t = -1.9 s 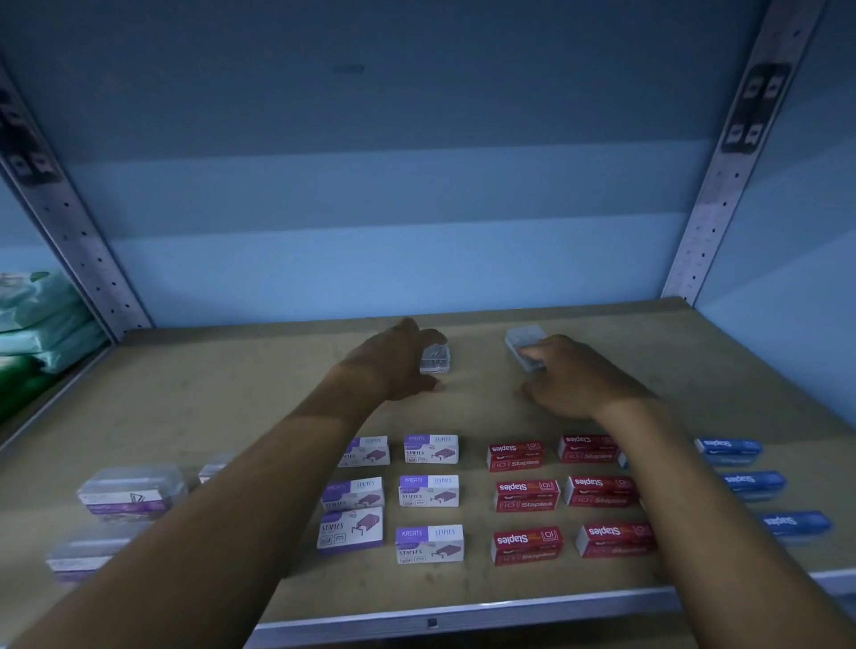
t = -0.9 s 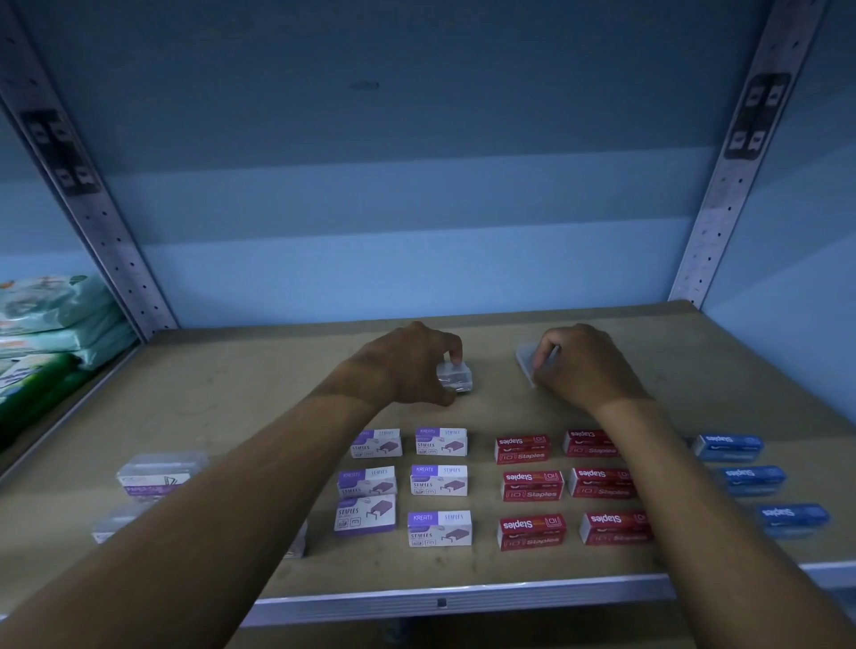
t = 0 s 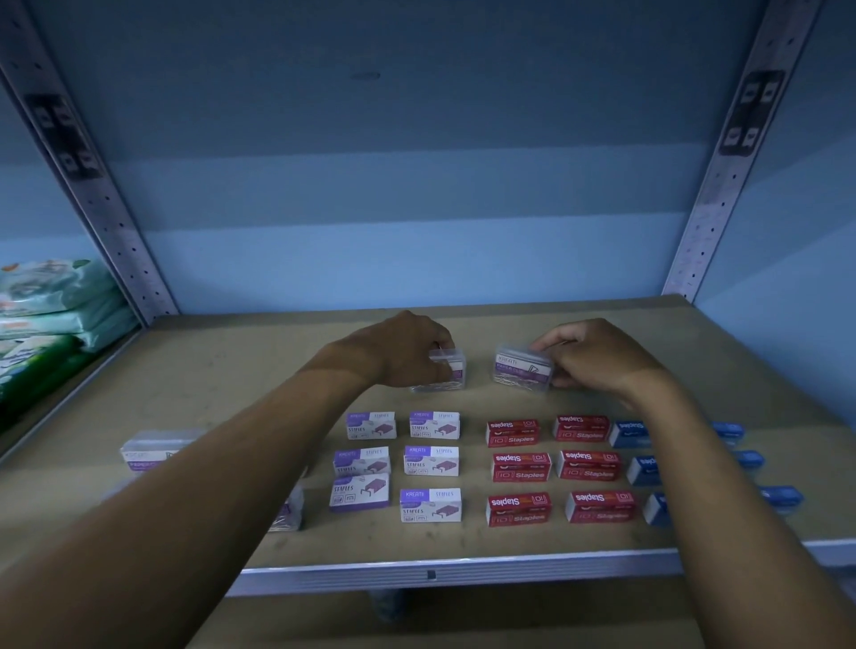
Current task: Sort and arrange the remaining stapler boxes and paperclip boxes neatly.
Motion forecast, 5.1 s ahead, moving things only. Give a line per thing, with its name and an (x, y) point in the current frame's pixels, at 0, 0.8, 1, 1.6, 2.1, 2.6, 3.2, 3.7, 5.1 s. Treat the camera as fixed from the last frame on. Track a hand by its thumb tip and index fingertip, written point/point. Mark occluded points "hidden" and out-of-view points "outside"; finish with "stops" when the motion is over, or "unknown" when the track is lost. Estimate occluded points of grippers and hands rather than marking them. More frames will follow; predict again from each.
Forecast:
clear paperclip box: (443, 371) (420, 367) (379, 364) (231, 392) (207, 412) stops
clear paperclip box: (523, 368) (507, 364) (472, 361) (341, 377) (302, 399) stops
purple and white staples box: (360, 492) (360, 492) (360, 492) (360, 492) (360, 492) (360, 492) (360, 492) (368, 491) (370, 518)
left hand: (448, 368)/(450, 352) (417, 358)/(433, 340) (375, 356)/(394, 337) (226, 383)/(250, 363) (199, 406)/(224, 384) (212, 396)/(230, 361) (339, 474)/(347, 454) (349, 498)/(351, 481) (407, 513)/(400, 476)
right hand: (545, 353)/(527, 357) (518, 359)/(510, 343) (483, 358)/(474, 343) (343, 373)/(334, 355) (306, 391)/(291, 378) (305, 385)/(297, 368) (401, 448)/(381, 442) (412, 484)/(397, 476) (453, 473)/(437, 463)

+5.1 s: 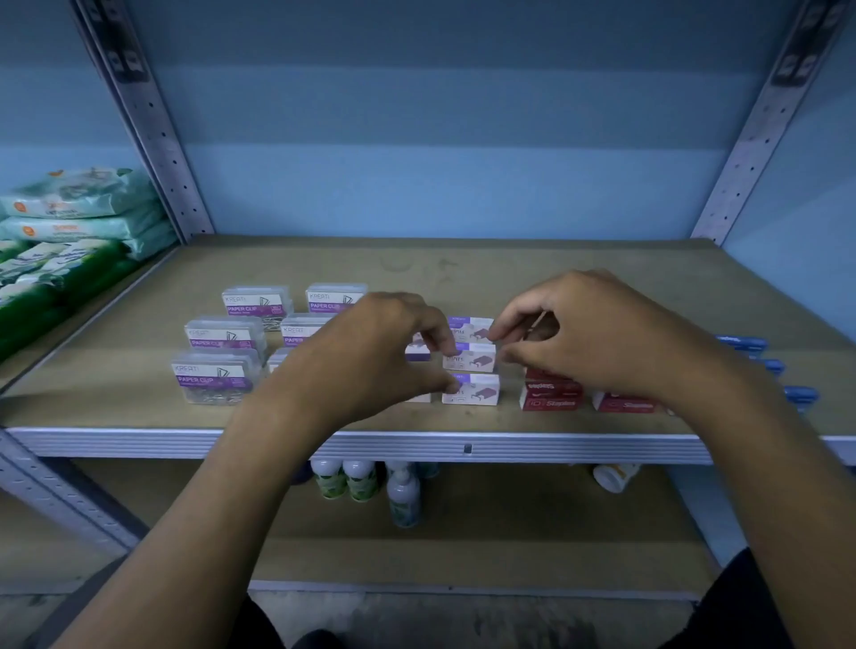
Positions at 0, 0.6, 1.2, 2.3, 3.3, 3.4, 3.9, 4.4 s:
blue staples box: (798, 397) (798, 397) (785, 403) (772, 406) stops
blue staples box: hidden (687, 370) (687, 370) (687, 370) (684, 368) (686, 369) (702, 364) (704, 379)
blue staples box: (770, 367) (770, 367) (770, 367) (770, 367) (755, 375) (753, 375) (769, 371) (772, 385)
purple and white staples box: (420, 393) (397, 386) stops
left hand: (460, 380)/(452, 352) (699, 392)/(697, 361) (742, 403)/(728, 380) (781, 380)/(737, 359) (707, 365)/(719, 350) (707, 364)/(720, 348) (726, 360)/(739, 344) (723, 375)/(739, 367)
right hand: (501, 350)/(487, 341) (776, 380)/(761, 363) (801, 402)/(778, 387) (791, 382)/(778, 364) (757, 364)/(738, 353) (760, 367)/(736, 355) (774, 363)/(751, 347) (776, 371)/(747, 365)

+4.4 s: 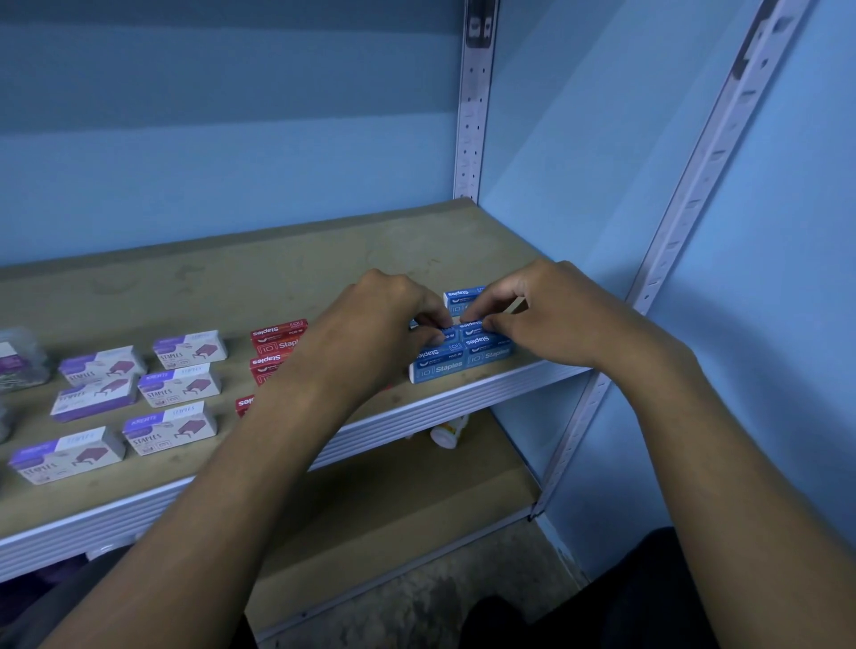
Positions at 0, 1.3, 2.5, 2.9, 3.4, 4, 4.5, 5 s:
blue staples box: (422, 309) (422, 309) (418, 310) (422, 309) (436, 311) (440, 329) stops
blue staples box: (463, 298) (463, 298) (465, 302) (465, 301) (472, 305) (473, 322) (469, 327) (480, 325)
left hand: (439, 333)/(454, 321) (473, 350)/(458, 300) (411, 309)/(429, 292) (412, 306)/(434, 287) (426, 316)/(452, 292) (426, 329)/(451, 312) (443, 313)/(455, 310) (459, 366)/(459, 299)
right hand: (484, 316)/(462, 317) (474, 332)/(472, 293) (476, 300)/(448, 292) (476, 297)/(457, 290) (479, 300)/(457, 293) (483, 308)/(457, 311) (466, 330)/(456, 309) (488, 358)/(460, 325)

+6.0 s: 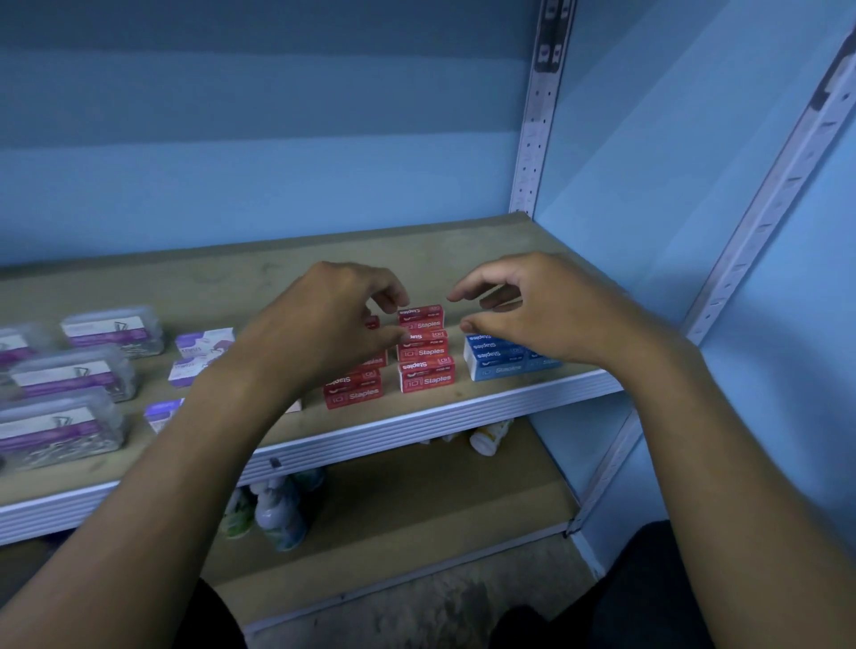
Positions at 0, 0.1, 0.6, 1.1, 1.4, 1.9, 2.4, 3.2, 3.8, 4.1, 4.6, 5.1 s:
red staples box: (427, 376) (427, 376) (427, 376) (427, 376) (427, 376) (427, 376) (427, 376) (412, 380) (407, 381) (421, 380) stops
red staples box: (368, 363) (368, 363) (368, 363) (354, 354) (354, 352) (354, 368) (360, 369) (368, 371) (371, 368) (361, 373) stops
red staples box: (424, 352) (424, 352) (424, 352) (413, 348) (411, 345) (408, 358) (397, 368) (406, 364) (403, 362) (412, 362) stops
left hand: (410, 334)/(412, 301) (391, 339)/(395, 309) (364, 349)/(373, 325) (357, 344)/(378, 329) (357, 343)/(376, 325) (356, 354)/(376, 337) (374, 365)/(375, 346) (377, 388)/(380, 357) (382, 384)/(384, 355) (379, 364)/(377, 330) (369, 325)/(364, 293) (350, 320)/(371, 311)
right hand: (458, 324)/(447, 297) (440, 324)/(430, 299) (415, 333)/(399, 315) (413, 339)/(390, 335) (411, 334)/(390, 327) (411, 344)/(381, 339) (399, 360)/(379, 344) (410, 380)/(382, 360) (404, 381)/(380, 360) (395, 352)/(387, 317) (423, 314)/(398, 277) (432, 310)/(400, 314)

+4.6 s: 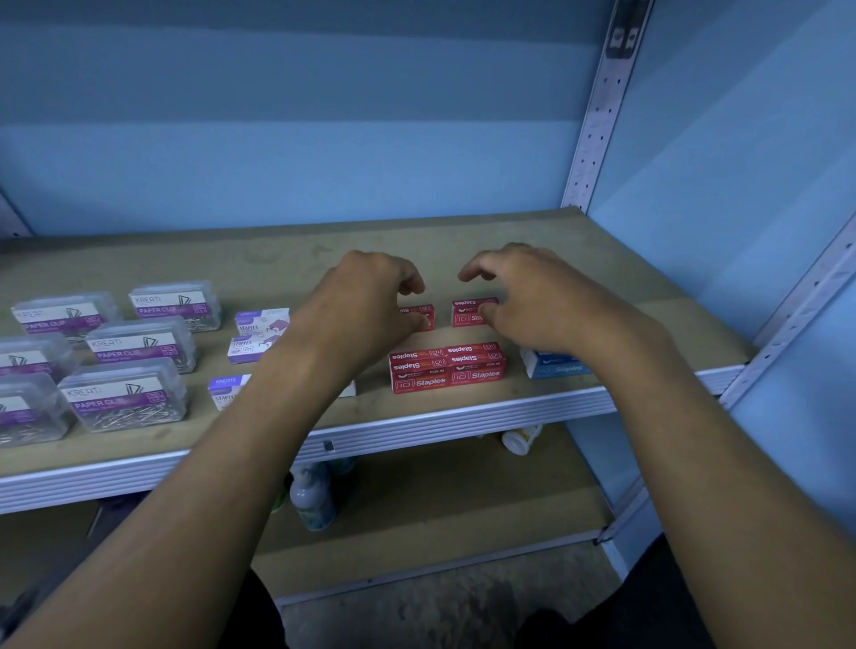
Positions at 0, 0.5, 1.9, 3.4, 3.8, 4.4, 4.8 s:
red staples box: (419, 317) (425, 315) (421, 344) (424, 348) (412, 347) (412, 347) hidden
red staples box: (472, 312) (469, 311) (458, 339) (465, 344) (460, 342) hidden hidden
purple and white staples box: (251, 348) (251, 348) (251, 348) (251, 348) (251, 348) (264, 348) (272, 349)
left hand: (428, 314)/(424, 281) (407, 308)/(428, 300) (415, 336)/(432, 328) (442, 378)/(441, 334) (430, 367)/(430, 304) (294, 336)/(295, 313) (256, 345)/(282, 334)
right hand: (482, 307)/(458, 267) (490, 303)/(457, 305) (473, 315)/(446, 327) (456, 381)/(439, 336) (442, 363)/(425, 313) (347, 326)/(332, 309) (316, 342)/(298, 332)

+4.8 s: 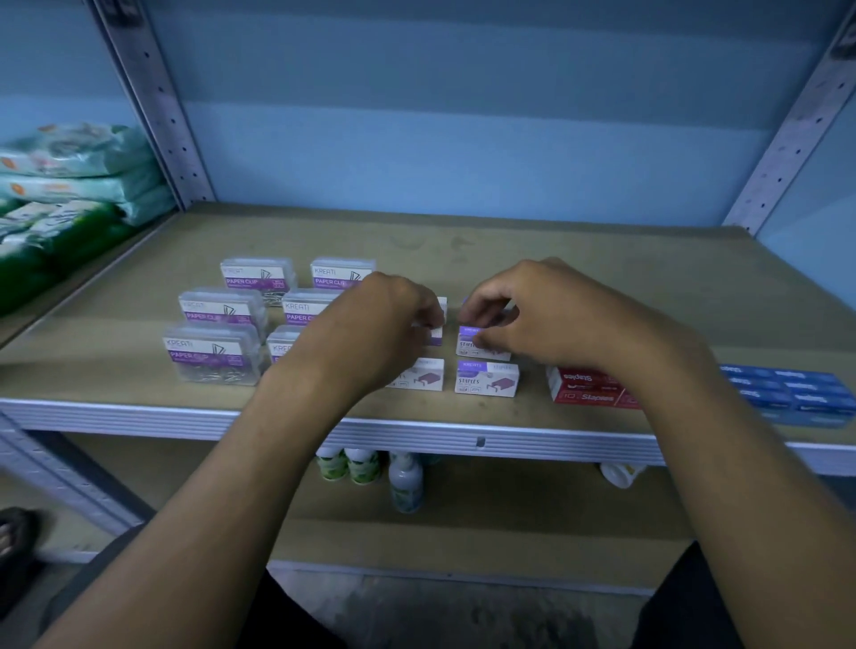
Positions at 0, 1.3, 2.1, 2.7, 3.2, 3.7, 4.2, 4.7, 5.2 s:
purple and white staples box: (433, 336) (425, 346) (431, 353) (436, 358) (438, 358) (431, 356) (424, 354) stops
purple and white staples box: (480, 343) (477, 347) (472, 358) (474, 360) (472, 360) (481, 358) stops
purple and white staples box: (440, 309) (440, 309) (440, 309) (440, 309) (440, 309) (440, 309) (440, 309) (435, 309) (439, 328)
left hand: (420, 329)/(441, 322) (422, 346)/(451, 327) (444, 360)/(458, 336) (439, 376)/(454, 345) (440, 375)/(455, 342) (452, 346)/(454, 333) (439, 304)/(439, 273) (431, 302)/(445, 290) (438, 320)/(451, 305)
right hand: (477, 337)/(459, 323) (482, 341)/(462, 337) (451, 375)/(452, 353) (472, 392)/(463, 362) (471, 390)/(465, 360) (456, 376)/(462, 339) (489, 309)/(476, 280) (499, 305)/(476, 295) (493, 315)/(471, 313)

